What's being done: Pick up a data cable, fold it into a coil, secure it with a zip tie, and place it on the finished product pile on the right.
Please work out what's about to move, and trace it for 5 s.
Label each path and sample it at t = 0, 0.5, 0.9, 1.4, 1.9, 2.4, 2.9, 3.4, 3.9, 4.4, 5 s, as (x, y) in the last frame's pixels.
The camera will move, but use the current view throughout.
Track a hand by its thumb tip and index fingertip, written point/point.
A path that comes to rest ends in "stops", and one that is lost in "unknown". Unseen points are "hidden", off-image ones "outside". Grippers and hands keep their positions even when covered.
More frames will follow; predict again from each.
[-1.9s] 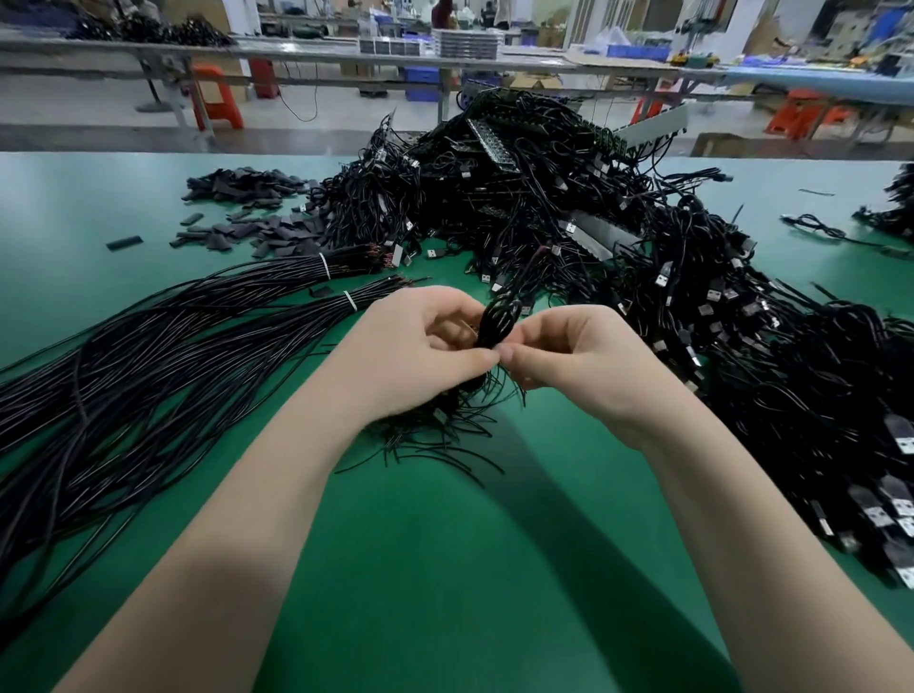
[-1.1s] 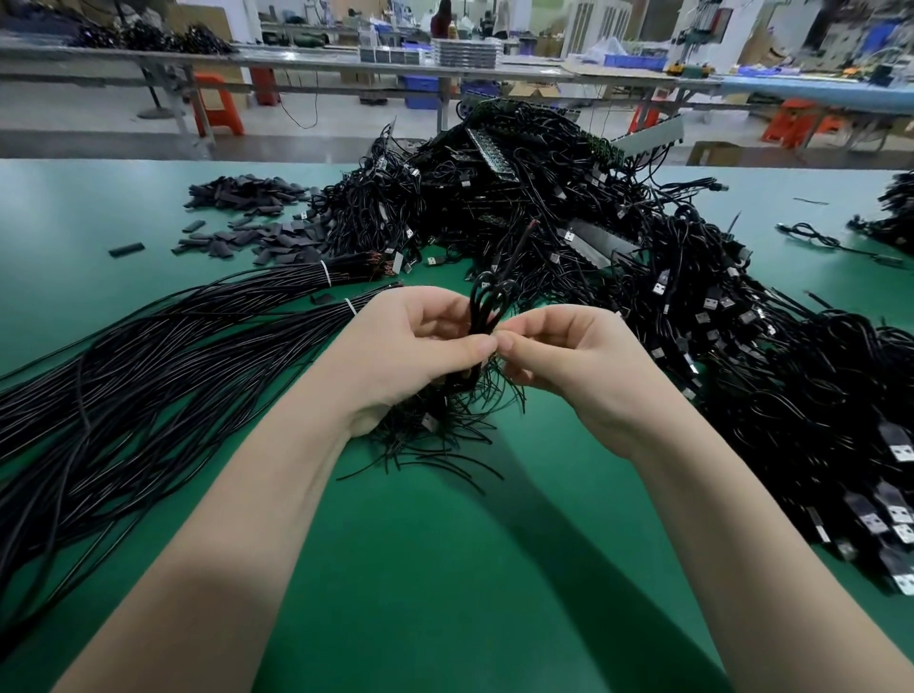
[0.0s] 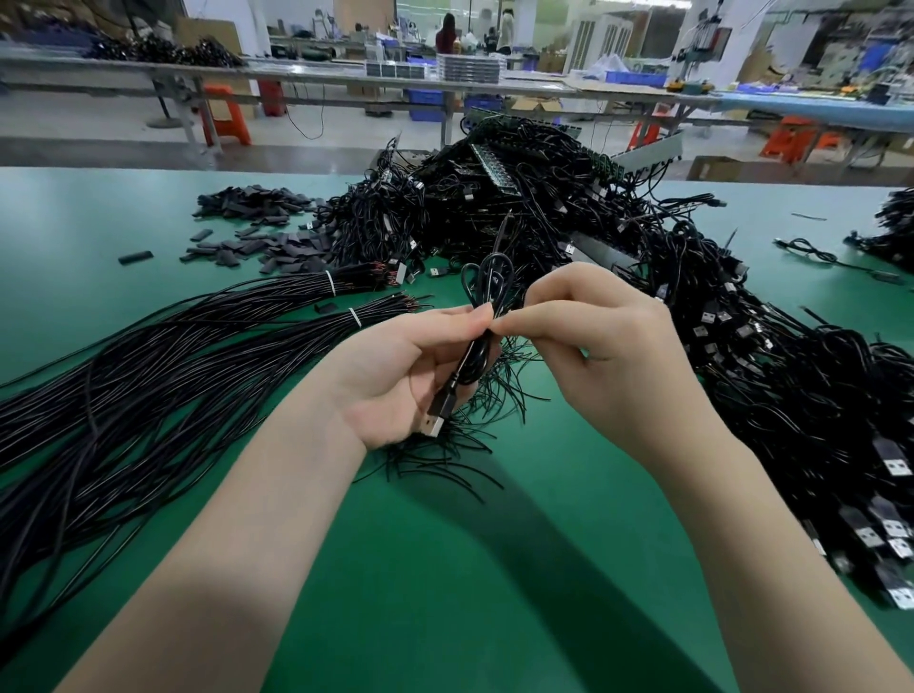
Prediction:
black USB cable: (478, 343) (474, 325) (472, 302) (486, 303) (464, 307) (501, 277) (479, 266) (477, 320) (504, 274) (498, 318) (497, 320)
thin black twist tie: (491, 329) (504, 305) (499, 309) (513, 296) (502, 286) (517, 297) (497, 293) (497, 303) (502, 299) (506, 296) (508, 295)
left hand: (495, 324)/(502, 326) (520, 318)/(499, 285) (494, 315)/(489, 283) (530, 323)/(503, 288) (492, 278)/(496, 269) (515, 304)/(511, 277) (492, 280)/(495, 261) (507, 298)/(511, 307) (506, 304)/(515, 266) (505, 273)/(520, 314) (505, 289)/(528, 309)
right hand: (537, 314)/(499, 312) (514, 306)/(530, 303) (507, 284)/(490, 323) (502, 309)/(501, 311) (520, 272)/(510, 283) (497, 306)/(495, 314) (509, 275)/(490, 301) (512, 298)/(506, 308) (503, 294)/(491, 316) (533, 300)/(525, 290) (502, 298)/(531, 266)

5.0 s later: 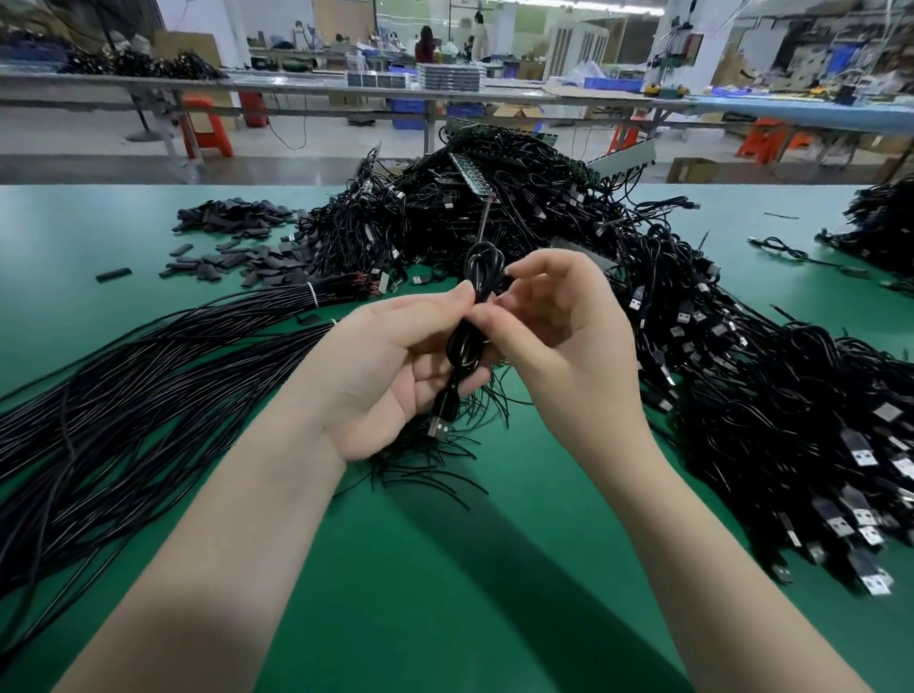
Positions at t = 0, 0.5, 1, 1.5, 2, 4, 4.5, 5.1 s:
black USB cable: (470, 329) (500, 333) hidden hidden hidden hidden hidden hidden
black USB cable: hidden hidden hidden hidden hidden (455, 529) (474, 267) (422, 355)
left hand: (475, 299)/(501, 317) (494, 299)/(530, 336) (322, 319)/(345, 301) (227, 386)/(211, 371) (160, 330)/(162, 348) (328, 549)/(348, 527) (449, 236)/(458, 251) (410, 266)/(483, 315)
right hand: (474, 307)/(500, 275) (501, 308)/(490, 290) (753, 371)/(803, 337) (511, 433)/(522, 410) (520, 428)/(528, 420) (610, 557)/(594, 461) (496, 278)/(468, 322) (434, 386)/(444, 431)

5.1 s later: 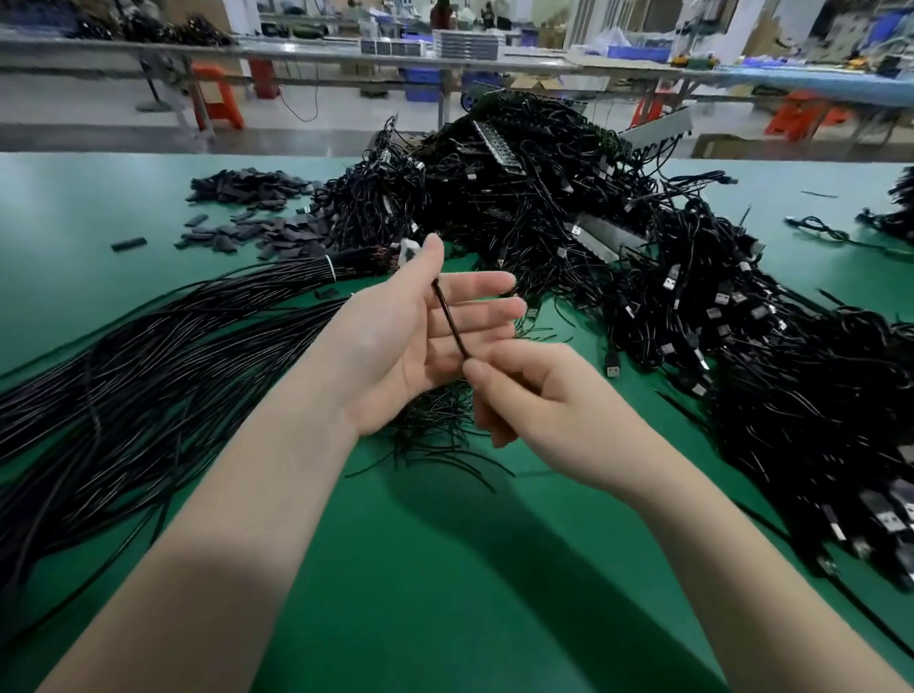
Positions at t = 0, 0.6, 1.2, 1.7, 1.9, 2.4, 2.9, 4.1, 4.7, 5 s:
black USB cable: (454, 332) (475, 403) (530, 345) (465, 365) (473, 399) (490, 400) (445, 371) (474, 318) (499, 348) (499, 357)
left hand: (443, 236)/(522, 290) (525, 328)/(553, 411) (562, 352)/(573, 418) (521, 265)/(541, 375) (555, 327)/(556, 434) (544, 340)/(582, 416) (515, 271)/(530, 392) (459, 229)/(507, 247) (516, 274)/(531, 324) (503, 298)/(501, 360)
right hand: (466, 364)/(477, 412) (548, 311)/(536, 371) (529, 310)/(517, 333) (552, 302)/(542, 342) (577, 303)/(604, 361) (567, 293)/(595, 362) (496, 398)/(555, 419) (493, 372)/(506, 434) (457, 377)/(509, 381) (484, 369)/(496, 383)

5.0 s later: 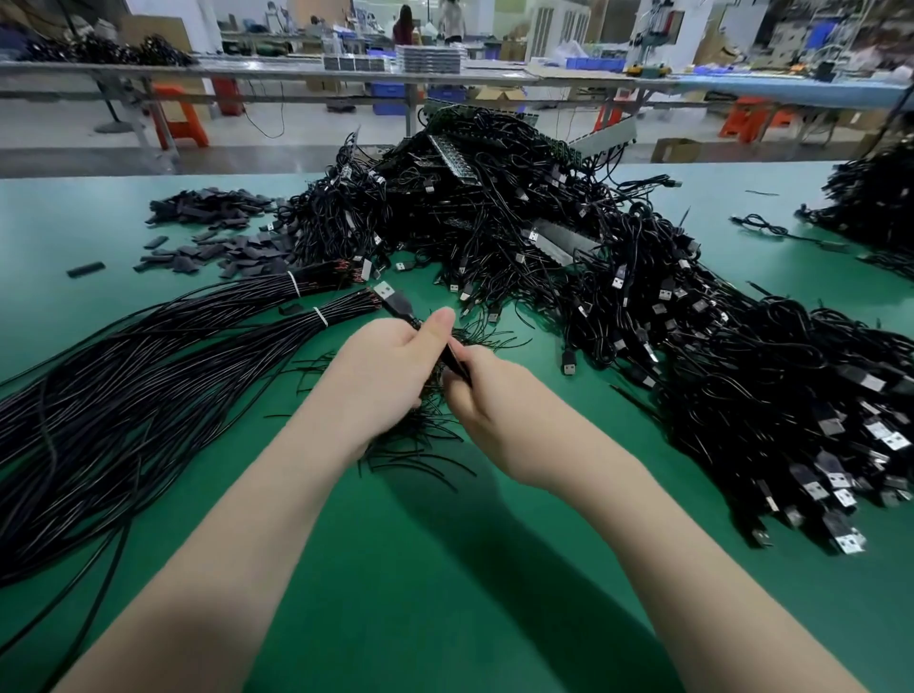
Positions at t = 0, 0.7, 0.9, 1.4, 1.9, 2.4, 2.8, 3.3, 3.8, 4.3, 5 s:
black USB cable: (453, 360) (543, 453) (538, 464) (519, 414) (399, 343) (397, 341) (414, 347) (434, 355) (438, 383) (461, 380) (477, 373)
thin black twist tie: hidden hidden hidden hidden hidden (466, 388) (502, 361) (434, 374) hidden hidden hidden
left hand: (451, 304)/(456, 363) (556, 480)/(538, 427) (552, 507)/(523, 460) (509, 417)/(499, 405) (390, 357)/(396, 380) (389, 355)/(395, 386) (401, 362)/(401, 367) (422, 371)/(419, 367) (427, 397)/(423, 402) (442, 393)/(441, 398) (464, 378)/(487, 384)
right hand: (439, 372)/(453, 385) (543, 484)/(557, 511) (528, 473)/(543, 518) (504, 404)/(505, 432) (463, 343)/(480, 359) (469, 379)/(480, 385) (502, 365)/(509, 379) (440, 368)/(435, 367) (436, 378)/(426, 378) (444, 376)/(446, 372) (468, 378)/(483, 384)

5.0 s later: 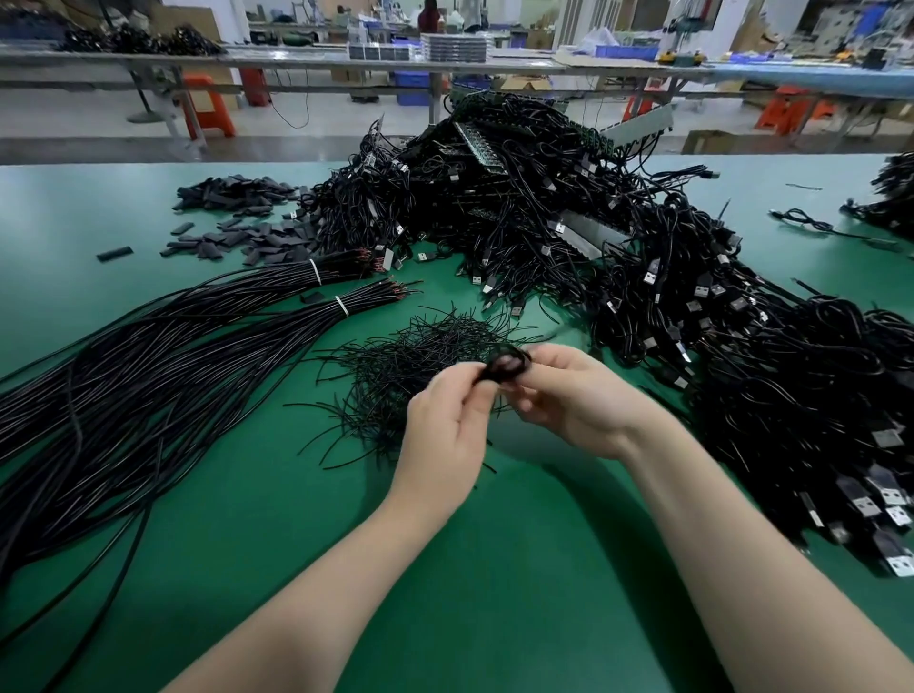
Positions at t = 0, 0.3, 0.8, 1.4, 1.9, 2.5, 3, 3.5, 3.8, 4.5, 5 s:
black USB cable: (501, 367) (451, 344) (457, 332) (463, 303) (468, 299) (434, 312) (466, 303) (459, 286) (465, 288) (451, 293) (464, 260)
thin black twist tie: hidden (465, 357) (462, 349) (476, 313) (491, 276) (456, 291) (489, 278) (488, 269) (492, 273) (468, 254) (488, 272)
left hand: (487, 373)/(511, 379) (444, 360)/(468, 367) (452, 346)/(482, 369) (468, 247)/(448, 324) (483, 256)/(485, 284) (469, 272)/(463, 297) (475, 258)/(498, 278) (499, 255)/(502, 254) (502, 260)/(502, 259) (475, 236)/(482, 270) (486, 256)/(496, 236)
right hand: (491, 373)/(508, 379) (465, 355)/(460, 374) (466, 355)/(464, 357) (472, 285)/(468, 296) (482, 287)/(484, 300) (480, 279)/(475, 286) (493, 280)/(508, 260) (489, 275)/(474, 294) (493, 283)/(479, 295) (490, 250)/(478, 243) (486, 277)/(467, 282)

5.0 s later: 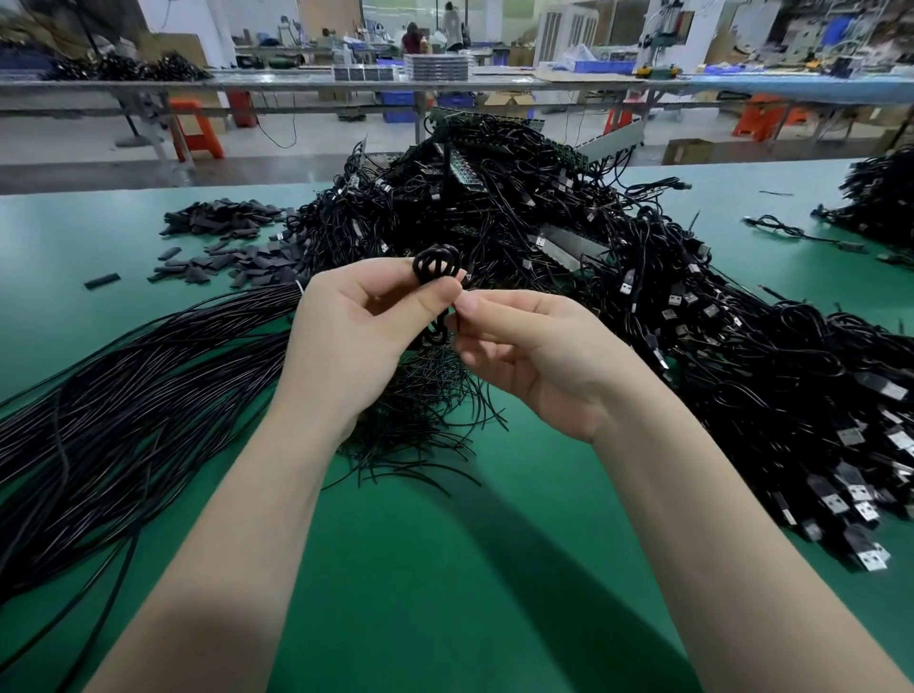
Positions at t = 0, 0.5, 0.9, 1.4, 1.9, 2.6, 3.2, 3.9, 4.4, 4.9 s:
black USB cable: (437, 283) (425, 322) (449, 285) (459, 266) (428, 278) (446, 252) (443, 291) (461, 307) (737, 221) hidden
thin black twist tie: (460, 293) (445, 296) (472, 304) (479, 275) (460, 270) (472, 263) hidden hidden hidden hidden
left hand: (458, 278)/(466, 260) (452, 274)/(455, 303) (479, 276)/(480, 260) (479, 271)/(474, 252) (448, 243)/(446, 232) (459, 254)/(458, 239) (471, 228)/(496, 280) (461, 286)/(507, 293) (475, 276)/(495, 274) (284, 424)/(251, 368)
right hand: (458, 298)/(441, 302) (460, 287)/(455, 281) (470, 293)/(456, 305) (467, 283)/(465, 290) (473, 244)/(453, 288) (450, 284)/(455, 290) (469, 270)/(457, 264) (451, 295)/(460, 254) (725, 222)/(703, 233) (719, 312)/(764, 276)

